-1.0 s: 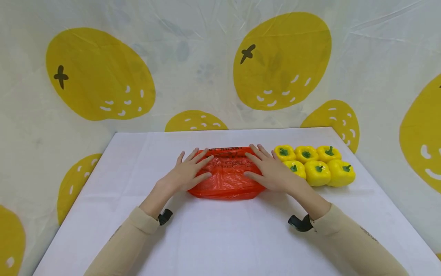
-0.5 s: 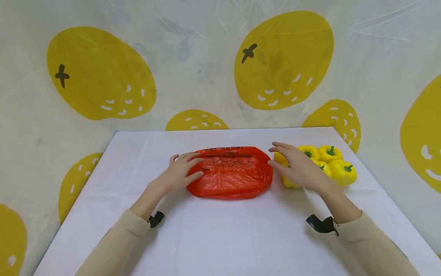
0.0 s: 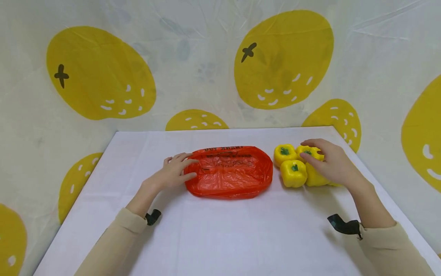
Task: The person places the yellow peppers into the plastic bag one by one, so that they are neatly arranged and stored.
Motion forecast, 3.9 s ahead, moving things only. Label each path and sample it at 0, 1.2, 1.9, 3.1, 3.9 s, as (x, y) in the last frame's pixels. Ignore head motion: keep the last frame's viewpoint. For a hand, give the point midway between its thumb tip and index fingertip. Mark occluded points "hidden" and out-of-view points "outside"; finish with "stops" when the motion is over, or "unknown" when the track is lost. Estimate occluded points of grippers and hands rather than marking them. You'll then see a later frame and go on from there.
yellow bell pepper: (343, 173) (343, 173) (343, 171) (355, 163) (338, 144)
right hand: (307, 151) (355, 158) (352, 169) (365, 162) (349, 142)

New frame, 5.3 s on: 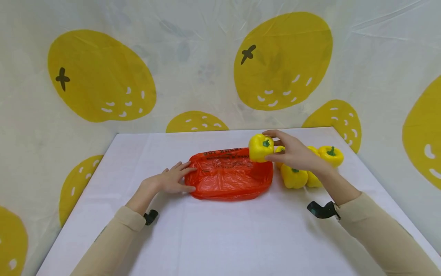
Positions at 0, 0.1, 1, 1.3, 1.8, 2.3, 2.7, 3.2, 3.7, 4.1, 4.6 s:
yellow bell pepper: (261, 148) (258, 148) (234, 147) (227, 150) (216, 156) (209, 158) stops
right hand: (269, 146) (266, 145) (240, 145) (233, 147) (221, 154) (215, 156) (213, 156) (218, 157) (227, 160) (237, 164) (264, 155)

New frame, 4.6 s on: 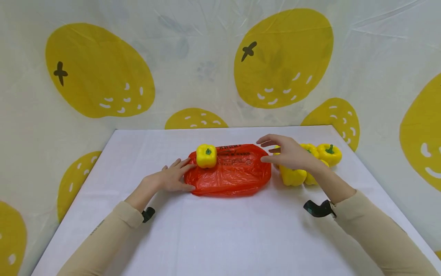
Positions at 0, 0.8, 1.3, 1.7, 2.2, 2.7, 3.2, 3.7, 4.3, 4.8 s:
yellow bell pepper: (329, 154) (329, 154) (329, 154) (329, 154) (329, 154) (330, 154) (330, 155) (332, 155) (336, 148) (330, 138)
right hand: (264, 153) (311, 142) (333, 138) (340, 144) (340, 148) (337, 152) (337, 153) (340, 154) (347, 146) (341, 134)

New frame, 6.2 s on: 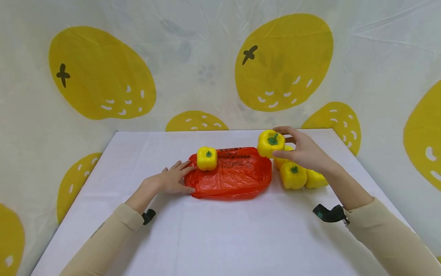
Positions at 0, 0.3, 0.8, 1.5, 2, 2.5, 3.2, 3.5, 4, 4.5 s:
yellow bell pepper: (271, 143) (256, 151) (238, 163) (218, 174) (211, 177) stops
right hand: (278, 142) (263, 149) (244, 162) (225, 172) (218, 176) (215, 177) (215, 176) (220, 174) (231, 175) (249, 175)

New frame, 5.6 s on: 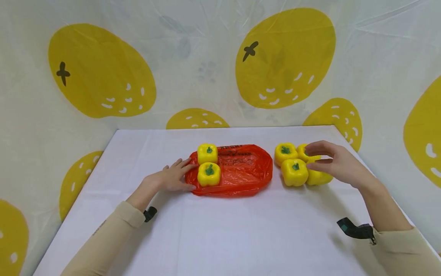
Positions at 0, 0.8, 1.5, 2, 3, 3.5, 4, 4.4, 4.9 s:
yellow bell pepper: (319, 174) (319, 172) (320, 172) (324, 167) (322, 142) (301, 136) (280, 139) (268, 141) (253, 149)
right hand: (312, 158) (326, 166) (326, 170) (331, 166) (329, 140) (307, 134) (287, 137) (274, 140) (258, 146)

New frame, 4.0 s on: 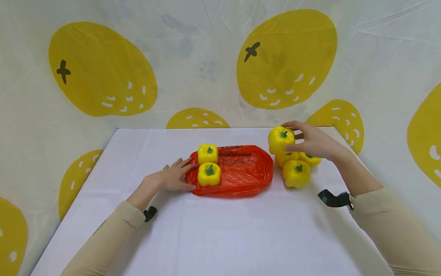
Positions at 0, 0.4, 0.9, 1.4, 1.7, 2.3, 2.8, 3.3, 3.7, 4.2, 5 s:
yellow bell pepper: (281, 140) (269, 142) (253, 149) (240, 153) (234, 156) (229, 156) stops
right hand: (287, 138) (275, 141) (258, 147) (245, 151) (239, 153) (233, 154) (234, 154) (243, 153) (256, 151) (278, 148) (317, 143)

